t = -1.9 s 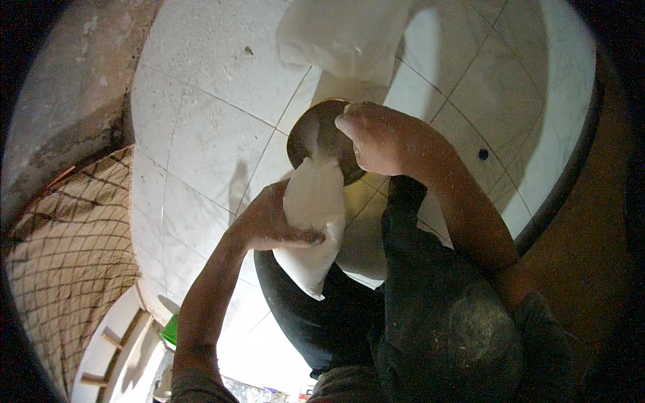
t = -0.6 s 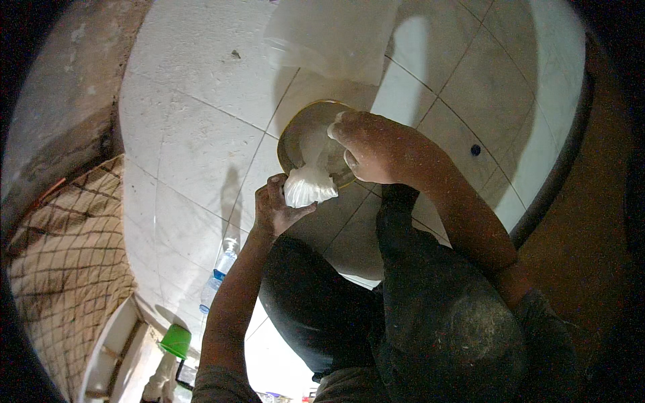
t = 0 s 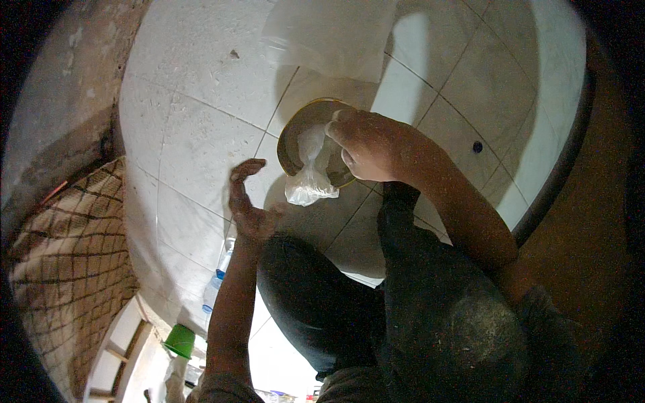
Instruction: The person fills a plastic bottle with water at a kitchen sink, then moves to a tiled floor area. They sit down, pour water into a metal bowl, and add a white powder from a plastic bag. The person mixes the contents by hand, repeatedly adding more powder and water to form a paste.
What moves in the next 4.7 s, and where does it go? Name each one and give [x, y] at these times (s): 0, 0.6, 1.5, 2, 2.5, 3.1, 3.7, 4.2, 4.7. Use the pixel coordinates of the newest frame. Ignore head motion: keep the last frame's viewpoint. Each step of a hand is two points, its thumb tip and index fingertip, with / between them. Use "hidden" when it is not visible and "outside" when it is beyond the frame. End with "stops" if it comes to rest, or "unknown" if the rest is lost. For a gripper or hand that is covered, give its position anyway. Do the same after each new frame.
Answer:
small plastic bag of white powder: [311, 179] [323, 178] [276, 221] [192, 156] hidden outside outside stops
left hand: [301, 196]/[261, 159] [317, 153]/[304, 145] [271, 274]/[256, 271] [40, 89]/[30, 105] unknown
right hand: [350, 152]/[341, 137] [355, 140]/[342, 124] [333, 154]/[316, 140] [302, 178]/[283, 157] [309, 137]/[295, 135] [315, 152]/[312, 146] [326, 168]/[328, 168] [343, 128]/[338, 118] [337, 121]/[331, 108]

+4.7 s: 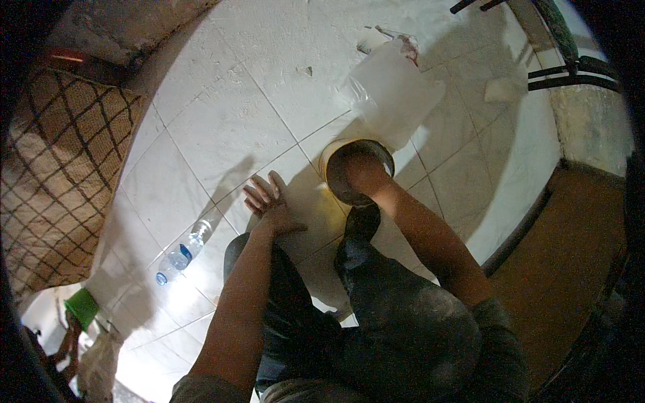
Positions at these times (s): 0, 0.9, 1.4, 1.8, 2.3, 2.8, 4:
clear plastic water bottle with blue label: [181, 255] [181, 255] [181, 255] [181, 260] [257, 223] [317, 214] [276, 223]
left hand: [305, 226]/[269, 174] [307, 223]/[269, 176] [203, 284]/[193, 284] [185, 250]/[168, 248] [256, 229]/[243, 203] [290, 233]/[282, 203] [278, 225]/[263, 206]
right hand: [343, 172]/[340, 159] [343, 179]/[338, 167] [345, 188]/[345, 182] [345, 189]/[344, 181] [353, 201]/[348, 183] [346, 202]/[346, 200] [323, 192]/[322, 183]

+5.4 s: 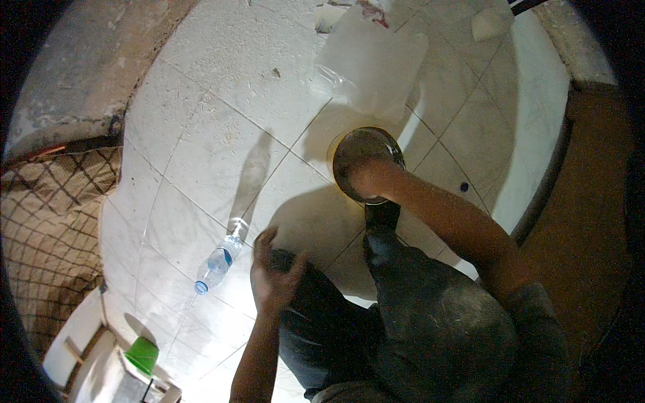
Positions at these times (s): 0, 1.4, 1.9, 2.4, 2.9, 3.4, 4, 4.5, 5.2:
left hand: [306, 256]/[274, 229] [392, 202]/[343, 135] [392, 204]/[337, 137] [397, 203]/[339, 137] [390, 201]/[345, 136] [395, 200]/[350, 136] [393, 201]/[344, 135] [384, 200]/[339, 137] [389, 198]/[345, 136]
right hand: [357, 184]/[353, 178] [350, 176]/[336, 163] [343, 193]/[329, 183] [352, 184]/[338, 175] [351, 173]/[340, 164] [355, 169]/[345, 162] [344, 171]/[334, 157] [345, 174]/[336, 159] [340, 179]/[326, 167]

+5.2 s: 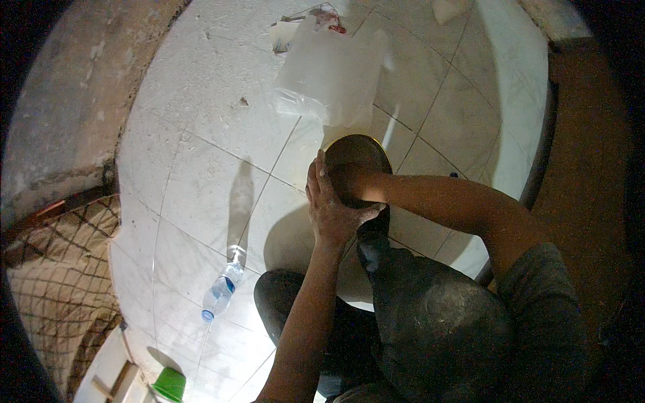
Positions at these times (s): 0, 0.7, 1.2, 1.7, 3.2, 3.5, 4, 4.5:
left hand: [376, 207]/[322, 153] [376, 206]/[322, 152] [382, 205]/[326, 151] [393, 206]/[328, 148] [381, 208]/[323, 154] stops
right hand: [328, 190]/[313, 180] [330, 186]/[318, 173] [342, 184]/[330, 175] [346, 180]/[335, 170] [352, 199]/[347, 191] [337, 184]/[331, 175] [340, 195]/[331, 188] [345, 189]/[334, 182]

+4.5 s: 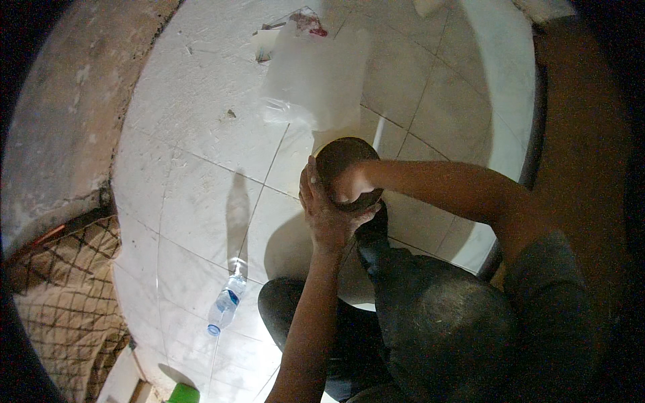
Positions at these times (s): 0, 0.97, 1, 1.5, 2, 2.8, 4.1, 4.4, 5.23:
left hand: [375, 208]/[312, 158] [379, 207]/[315, 155] [377, 207]/[315, 154] [376, 205]/[315, 155] [377, 205]/[319, 152] [376, 202]/[319, 148] [379, 204]/[321, 151] [391, 202]/[335, 147] [385, 203]/[327, 149]
right hand: [340, 193]/[328, 186] [336, 184]/[323, 178] [334, 182]/[323, 175] [337, 199]/[327, 195] [334, 192]/[324, 187] [331, 182]/[322, 171] [333, 158]/[327, 155] [337, 152]/[331, 149] [332, 186]/[319, 176]

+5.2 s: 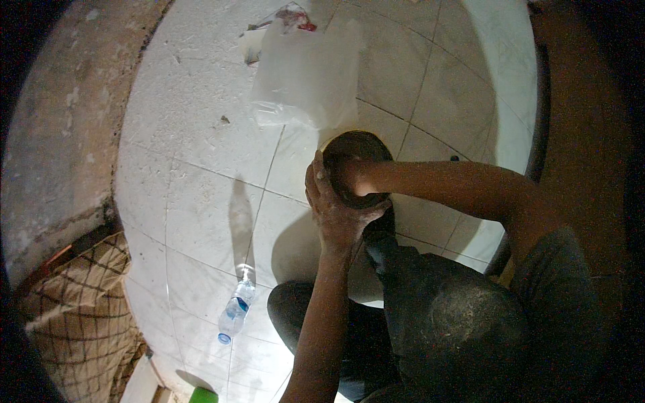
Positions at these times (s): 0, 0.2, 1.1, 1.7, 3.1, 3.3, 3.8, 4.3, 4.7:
left hand: [382, 203]/[315, 155] [375, 203]/[309, 157] [380, 197]/[311, 148] [380, 200]/[314, 149] [375, 190]/[301, 146] [372, 192]/[301, 145] [370, 194]/[304, 144] [371, 186]/[302, 142] [388, 181]/[315, 138]
right hand: [326, 188]/[313, 179] [326, 188]/[318, 178] [345, 135]/[330, 152] [338, 148]/[333, 155] [314, 154]/[312, 158] [318, 174]/[312, 173] [334, 185]/[322, 179] [333, 182]/[325, 177] [345, 181]/[338, 174]

